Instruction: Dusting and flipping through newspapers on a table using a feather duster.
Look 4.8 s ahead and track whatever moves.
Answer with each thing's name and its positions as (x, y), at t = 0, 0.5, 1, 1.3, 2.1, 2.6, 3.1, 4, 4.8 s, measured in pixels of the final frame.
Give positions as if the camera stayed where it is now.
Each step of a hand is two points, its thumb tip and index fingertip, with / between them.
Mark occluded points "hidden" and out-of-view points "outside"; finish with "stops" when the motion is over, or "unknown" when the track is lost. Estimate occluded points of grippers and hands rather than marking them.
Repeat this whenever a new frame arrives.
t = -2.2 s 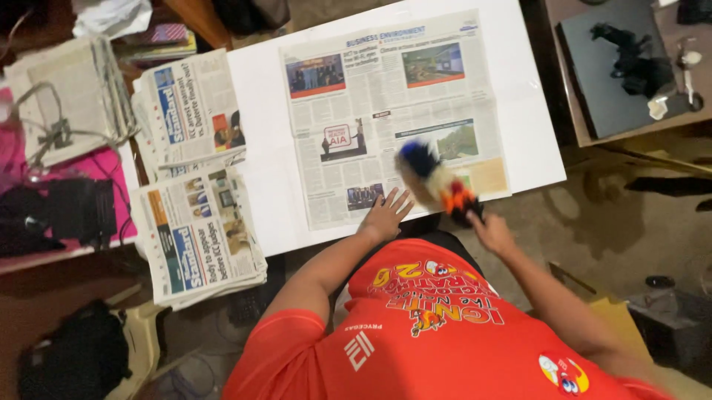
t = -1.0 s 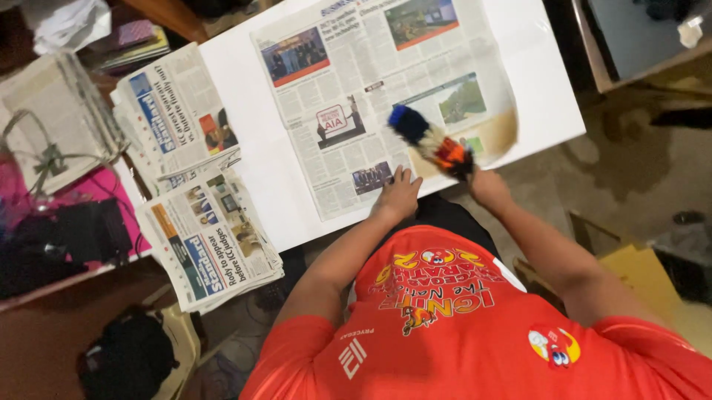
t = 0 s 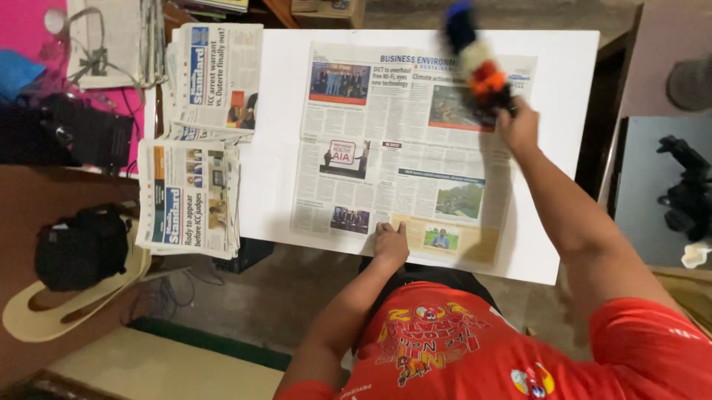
multicolored feather duster: (478, 67) (454, 86) (548, 86) (505, 121) (432, 230) (508, 227) (498, 199) (482, 190) (484, 185)
newspaper with business, showbiz and life pages: (409, 153) (409, 153) (409, 153) (409, 153) (409, 153) (409, 153) (409, 153) (360, 168) (356, 179)
left hand: (400, 241)/(401, 221) (409, 247)/(416, 222) (406, 248)/(411, 223) (404, 248)/(407, 223) (404, 239)/(411, 232) (404, 247)/(408, 231) (435, 260)/(448, 242) (391, 230)/(393, 223) (278, 227)/(280, 229)
right hand: (504, 107)/(513, 105) (486, 109)/(492, 96) (544, 128)/(553, 131) (510, 171)/(512, 177) (444, 275)/(452, 265) (490, 260)/(495, 263) (463, 239)/(464, 244) (453, 228)/(453, 232) (458, 231)/(460, 231)

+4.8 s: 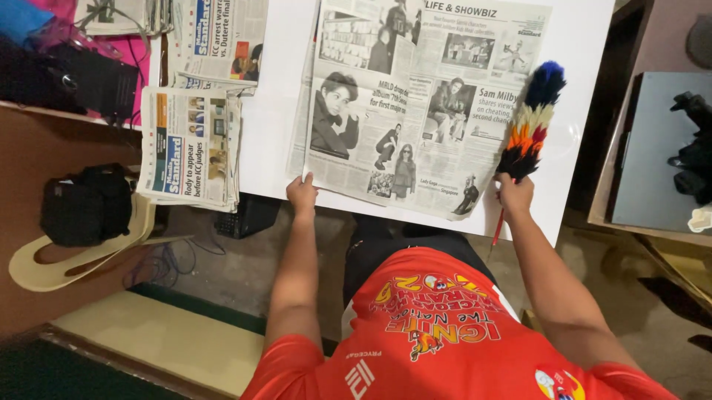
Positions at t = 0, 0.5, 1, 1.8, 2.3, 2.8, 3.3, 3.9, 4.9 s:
multicolored feather duster: (531, 127) (534, 107) (451, 111) (349, 180) (389, 193) (359, 156) (388, 142) (379, 74) (397, 42)
left hand: (311, 173)/(313, 176) (292, 178)/(286, 174) (406, 188)/(410, 176) (325, 232)/(324, 228) (348, 215)/(344, 225) (337, 193)/(336, 201) (350, 165)/(345, 169) (348, 101)/(348, 106) (370, 66)/(363, 78)
right hand: (500, 175)/(501, 176) (516, 167)/(510, 163) (418, 172)/(418, 156) (414, 229)/(405, 198) (408, 225)/(400, 202) (406, 227)/(397, 200) (407, 227)/(398, 203) (406, 218)/(398, 201) (397, 214)/(392, 200)

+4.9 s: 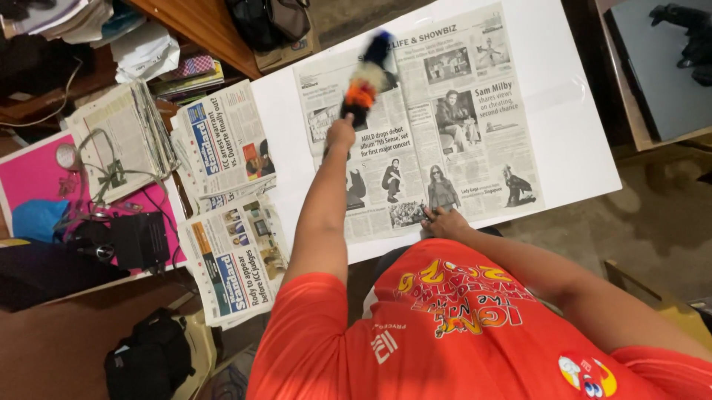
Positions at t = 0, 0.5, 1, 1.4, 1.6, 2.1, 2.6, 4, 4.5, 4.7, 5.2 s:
multicolored feather duster: (366, 82) (313, 108) (378, 156) (391, 166) (317, 182) (333, 209) (355, 170) (507, 161) (494, 118) (462, 134) (444, 86)
left hand: (351, 111)/(348, 124) (315, 148)/(322, 158) (363, 193)/(363, 200) (358, 206)/(359, 211) (342, 213)/(347, 220) (346, 246)/(351, 256) (374, 217)/(384, 234) (449, 241)/(452, 212) (461, 238)/(452, 206) (465, 234)/(450, 206) (471, 207)/(456, 185)
right hand: (432, 233)/(421, 220) (434, 230)/(423, 219) (435, 229)/(423, 214) (440, 225)/(426, 211) (445, 226)/(431, 211) (455, 222)/(435, 210) (427, 229)/(419, 214) (524, 209)/(520, 210) (525, 161)/(523, 159) (505, 156)/(506, 157) (496, 89)/(496, 95)

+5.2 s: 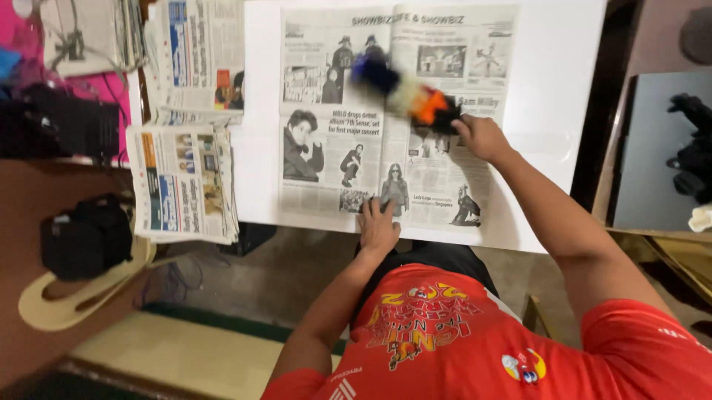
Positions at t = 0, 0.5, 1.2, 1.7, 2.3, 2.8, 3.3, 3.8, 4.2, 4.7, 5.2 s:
multicolored feather duster: (412, 97) (496, 4) (530, 38) (463, 146) (484, 200) (481, 215) (509, 158) (493, 150) (471, 138) (491, 137) (386, 150)
newspaper with business, showbiz and life pages: (392, 120) (392, 120) (392, 120) (392, 120) (392, 120) (392, 120) (392, 120) (392, 120) (375, 117) (350, 115) (330, 123)
left hand: (398, 228)/(392, 202) (396, 225)/(399, 199) (393, 224)/(399, 196) (385, 224)/(395, 200) (376, 226)/(387, 203) (378, 222)/(385, 199) (395, 221)/(392, 194) (440, 219)/(446, 197) (427, 207)/(431, 186) (320, 192)/(314, 184) (267, 200)/(254, 191)
right hand: (460, 120)/(462, 123) (498, 59)/(506, 56) (523, 97)/(522, 90) (486, 192)/(489, 185) (476, 240)/(476, 249) (466, 256)/(466, 258) (477, 203)/(492, 205) (455, 203)/(463, 208) (451, 196)/(450, 198) (463, 195)/(463, 193) (385, 191)/(386, 196)

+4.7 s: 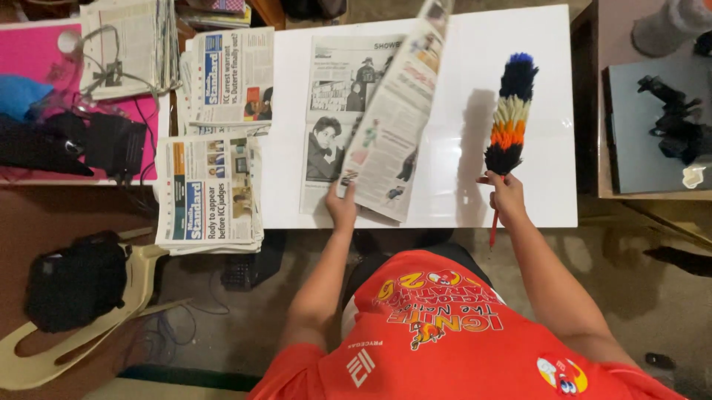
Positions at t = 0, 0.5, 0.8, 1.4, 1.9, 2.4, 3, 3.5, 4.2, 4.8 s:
multicolored feather duster: (511, 119) (411, 146) (400, 142) (435, 143) (424, 140) (343, 181) (418, 122) (413, 181) (338, 141) (443, 85)
newspaper with business, showbiz and life pages: (373, 122) (352, 130) (349, 127) (360, 126) (327, 121) (325, 123) (325, 123) (343, 129) (359, 128) (357, 129)
left hand: (353, 183)/(346, 177) (293, 200)/(279, 194) (309, 206)/(279, 196) (319, 201)/(304, 186) (351, 229)/(344, 207) (348, 242)/(331, 211) (341, 256)/(339, 224) (351, 216)/(353, 197) (332, 224)/(327, 202) (344, 224)/(329, 206)
right hand: (490, 174)/(488, 175) (412, 183)/(411, 191) (386, 184)/(394, 185) (402, 180)/(405, 185) (418, 189)/(413, 202) (386, 191)/(387, 189) (438, 160)/(443, 176) (427, 219)/(428, 230) (373, 157)/(380, 156) (461, 115)/(465, 120)

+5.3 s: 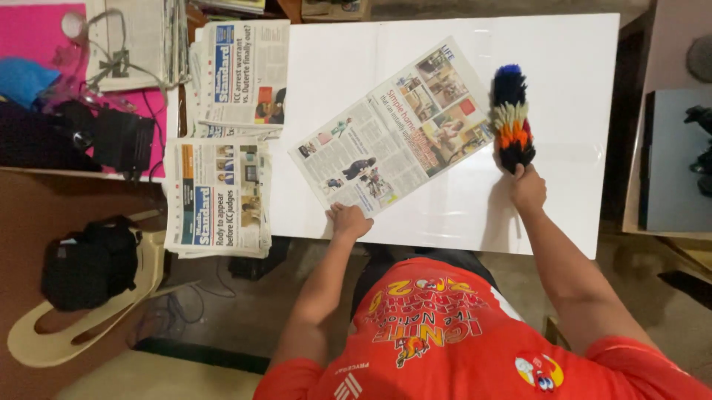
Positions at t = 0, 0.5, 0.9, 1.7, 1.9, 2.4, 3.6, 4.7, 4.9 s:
multicolored feather duster: (511, 122) (512, 124) (473, 95) (342, 167) (413, 105) (486, 100) (517, 114) (557, 154) (551, 142)
newspaper with business, showbiz and life pages: (392, 131) (392, 131) (392, 131) (392, 131) (392, 131) (392, 131) (392, 131) (407, 118) (412, 112)
left hand: (370, 220)/(352, 212) (364, 217)/(354, 212) (362, 220)/(355, 215) (367, 223)/(353, 205) (366, 224)/(354, 206) (365, 226)/(354, 214) (366, 219)/(357, 204) (393, 102)/(369, 74) (399, 104)/(373, 74)
right hand: (515, 164)/(517, 167) (510, 164)/(510, 177) (486, 131)/(491, 140) (377, 176)/(388, 180) (435, 136)/(442, 140) (487, 140)/(492, 153) (516, 152)/(506, 169) (532, 195)/(525, 196) (517, 182)/(506, 182)

